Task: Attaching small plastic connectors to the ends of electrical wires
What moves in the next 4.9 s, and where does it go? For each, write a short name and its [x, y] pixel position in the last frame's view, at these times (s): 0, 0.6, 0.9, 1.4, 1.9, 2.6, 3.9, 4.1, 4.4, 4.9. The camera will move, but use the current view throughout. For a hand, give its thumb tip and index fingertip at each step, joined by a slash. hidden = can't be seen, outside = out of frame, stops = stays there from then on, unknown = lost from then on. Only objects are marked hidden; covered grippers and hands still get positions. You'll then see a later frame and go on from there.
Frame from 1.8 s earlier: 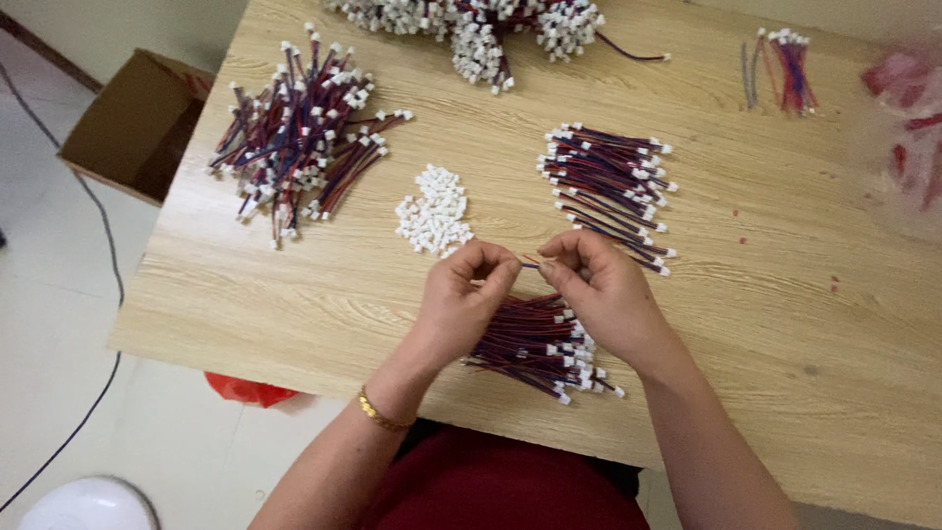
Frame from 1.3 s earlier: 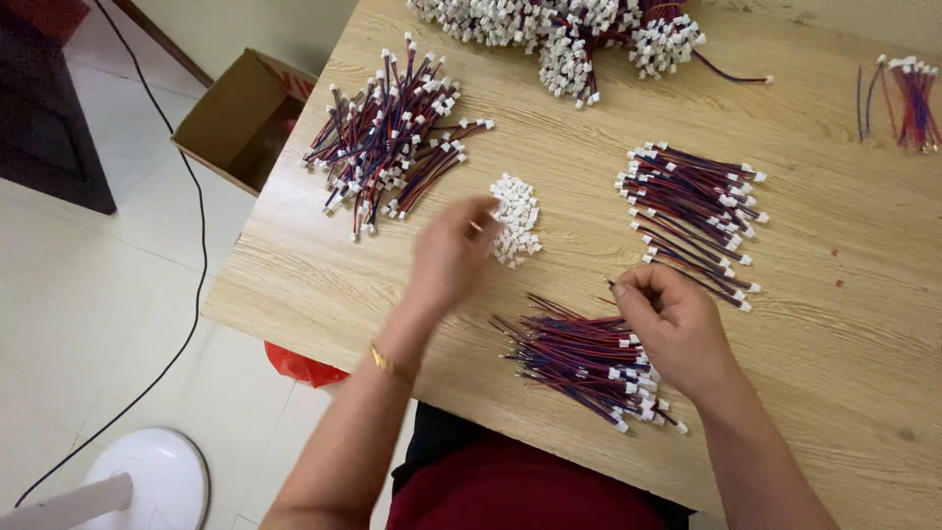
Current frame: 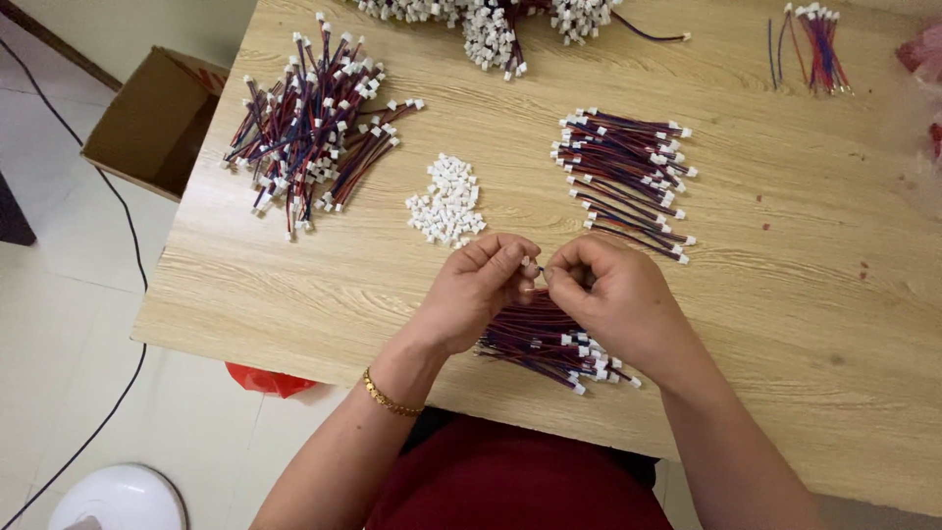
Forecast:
red and blue wire pair: hidden hidden hidden hidden hidden hidden [571, 266] [581, 264] [586, 249] [550, 255]
left hand: [518, 245]/[533, 253] [521, 244]/[537, 251] [525, 244]/[537, 252] [531, 244]/[540, 253] [523, 235]/[529, 225] [530, 240]/[529, 230] [570, 268]/[581, 266] [568, 264]/[577, 264] [523, 255]/[525, 270] [526, 248]/[536, 241]
right hand: [548, 272]/[554, 276] [551, 270]/[556, 274] [550, 270]/[555, 274] [547, 261]/[550, 264] [547, 265]/[552, 267] [555, 258]/[560, 264] [585, 254]/[578, 250] [601, 244]/[591, 239] [648, 236]/[645, 221] [562, 255]/[554, 264]

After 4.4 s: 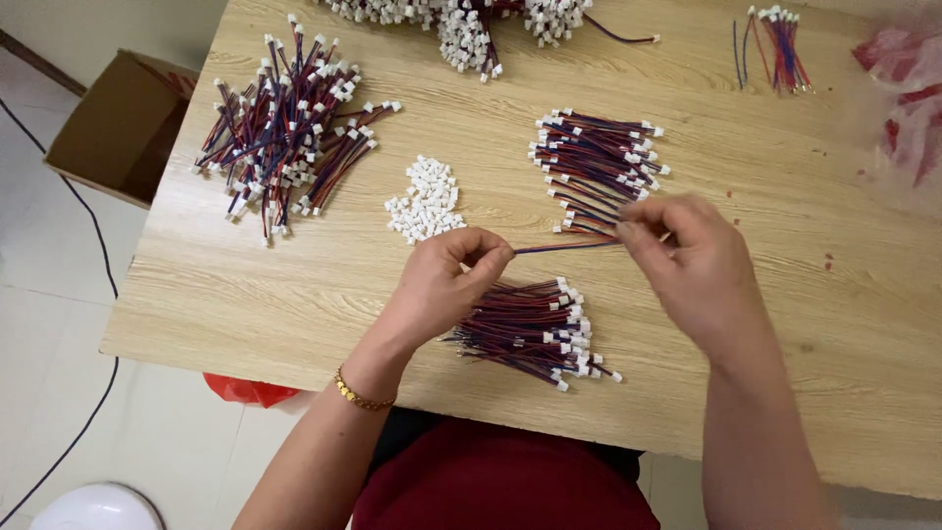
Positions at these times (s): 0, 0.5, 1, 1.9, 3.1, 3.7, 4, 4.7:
red and blue wire pair: [567, 246] [532, 253] [534, 251] [529, 247] [538, 262] [536, 269] stops
left hand: [505, 253]/[507, 269] [508, 246]/[517, 240] [517, 250]/[520, 249] [510, 245]/[512, 243] [466, 223]/[462, 223] [511, 252]/[522, 257] stops
right hand: [626, 232]/[623, 218] [543, 253]/[536, 262] [546, 252]/[542, 260] [544, 252]/[540, 232] [540, 265]/[542, 269] [540, 275]/[538, 280] [539, 271]/[539, 278] [539, 281]/[538, 284]

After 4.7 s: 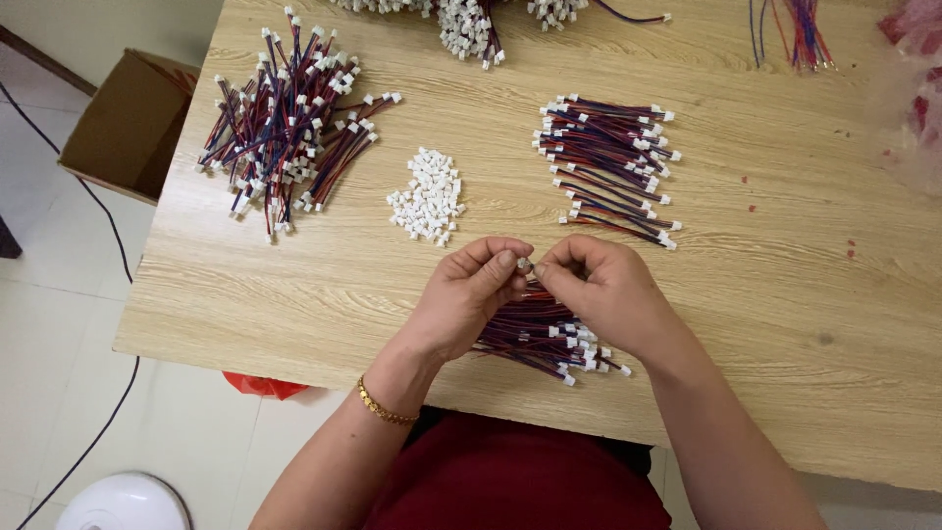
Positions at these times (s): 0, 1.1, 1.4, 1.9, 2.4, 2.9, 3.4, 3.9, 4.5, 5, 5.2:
red and blue wire pair: [537, 268] [534, 257] [537, 253] [542, 252] [547, 248] [608, 220] hidden hidden hidden hidden hidden
red and blue wire pair: hidden hidden hidden hidden hidden hidden [544, 244] [555, 252] [571, 241] [541, 249] [540, 249]
small white plastic connector: [523, 264] [527, 254] [525, 248] [528, 250] [536, 245] [566, 217] hidden hidden hidden hidden hidden
left hand: [510, 253]/[526, 250] [520, 248]/[529, 244] [515, 239]/[529, 236] [518, 241]/[530, 239] [531, 240]/[538, 234] [544, 280]/[536, 273] [539, 249]/[540, 248] [559, 258]/[572, 251] [507, 254]/[518, 259] [511, 255]/[520, 248] [518, 256]/[522, 249]
right hand: [542, 275]/[541, 279] [538, 256]/[537, 265] [539, 262]/[539, 267] [545, 256]/[554, 264] [540, 248]/[545, 256] [593, 224]/[592, 218] [576, 231]/[567, 237] [560, 245]/[560, 236] [622, 222]/[653, 181] [551, 253]/[547, 255] [551, 253]/[548, 257]

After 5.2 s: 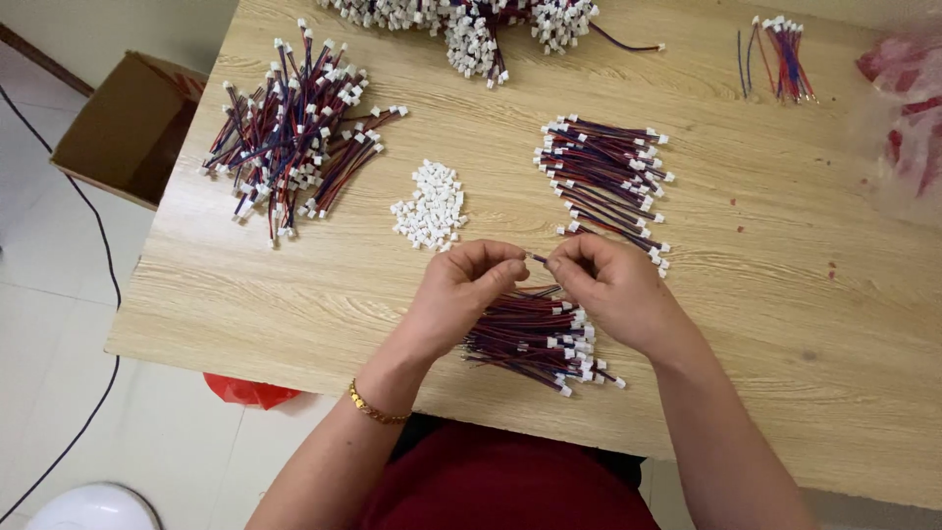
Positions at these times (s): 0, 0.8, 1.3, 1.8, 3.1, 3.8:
red and blue wire pair: [543, 261] [520, 278] [544, 252] [540, 267] [534, 273] [536, 265]
left hand: [522, 267]/[525, 260] [505, 277]/[509, 272] [469, 222]/[458, 215] [500, 247]/[500, 235] [515, 274]/[518, 265] [513, 261]/[519, 253]
right hand: [554, 265]/[550, 268] [527, 280]/[528, 275] [549, 260]/[546, 257] [543, 270]/[544, 272] [536, 278]/[540, 282] [540, 270]/[536, 271]

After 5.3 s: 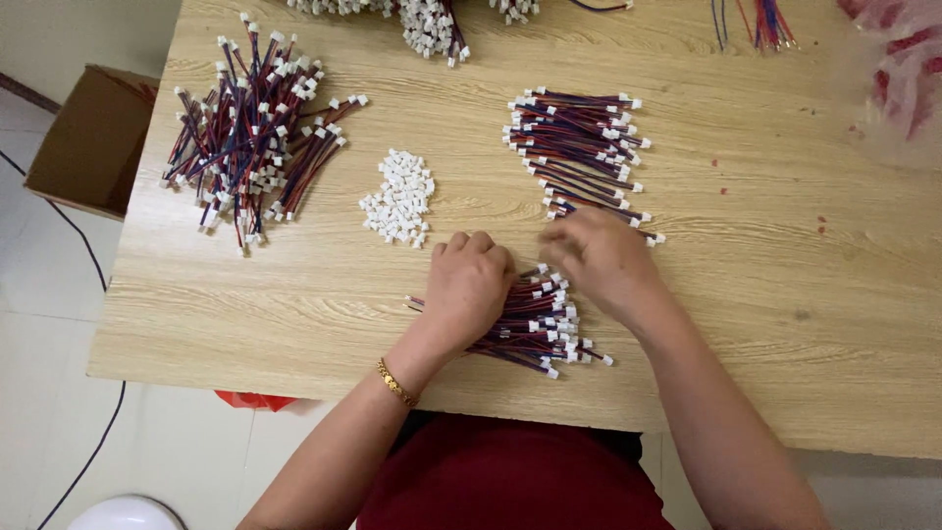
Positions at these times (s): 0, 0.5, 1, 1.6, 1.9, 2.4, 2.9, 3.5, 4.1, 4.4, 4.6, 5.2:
red and blue wire pair: hidden [523, 261] [552, 247] [508, 259] [511, 245] [509, 245] [488, 276] [504, 254] [508, 259] stops
small white plastic connector: hidden hidden hidden hidden hidden hidden hidden hidden [481, 243] [495, 254] stops
left hand: [512, 278]/[502, 272] [514, 269]/[510, 240] [496, 253]/[510, 255] [498, 264]/[500, 262] [465, 231]/[484, 237] [487, 244]/[492, 246] [467, 281]/[460, 265] [429, 221]/[426, 222] [472, 243]/[483, 229] [479, 249]/[493, 244] stops
right hand: [549, 254]/[541, 243] [547, 263]/[545, 257] [597, 247]/[588, 226] [512, 264]/[511, 259] [523, 258]/[519, 255] [521, 251]/[518, 251] [491, 282]/[492, 279] [509, 258]/[507, 260] [513, 269]/[520, 271] stops

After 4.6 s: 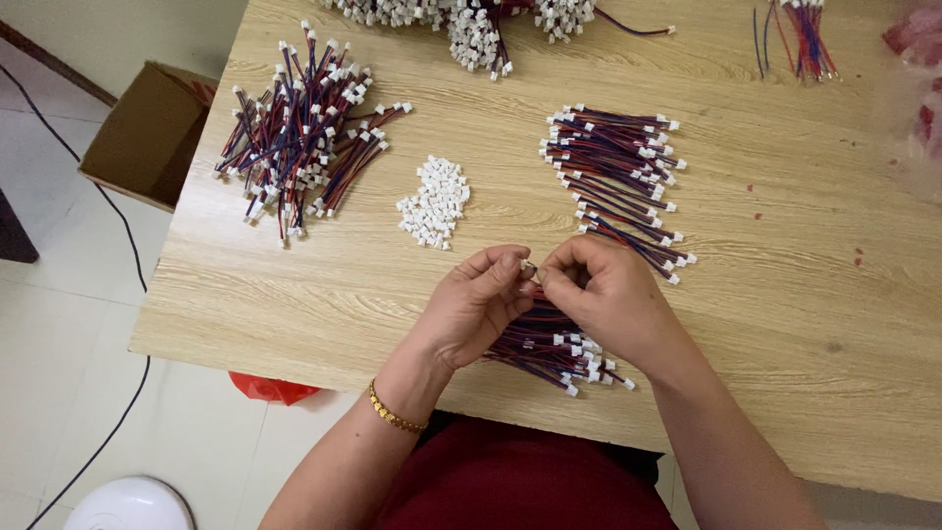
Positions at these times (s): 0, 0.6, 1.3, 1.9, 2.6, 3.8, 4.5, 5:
red and blue wire pair: [540, 272] [541, 271] [540, 269] [537, 272] [543, 263] [568, 284] [540, 256] [540, 244]
small white plastic connector: [525, 265] [528, 265] [528, 265] [526, 268] [533, 260] [559, 277] [532, 252] [534, 242]
left hand: [510, 259]/[524, 255] [513, 260]/[526, 252] [519, 257]/[529, 252] [517, 260]/[526, 257] [524, 255]/[530, 249] [553, 271]/[562, 258] [528, 250]/[532, 238] [531, 245]/[534, 237]
right hand: [541, 273]/[549, 277] [543, 274]/[549, 281] [545, 271]/[555, 277] [543, 274]/[552, 280] [555, 261]/[552, 267] [578, 298]/[572, 294] [554, 261]/[546, 262] [546, 250]/[546, 253]

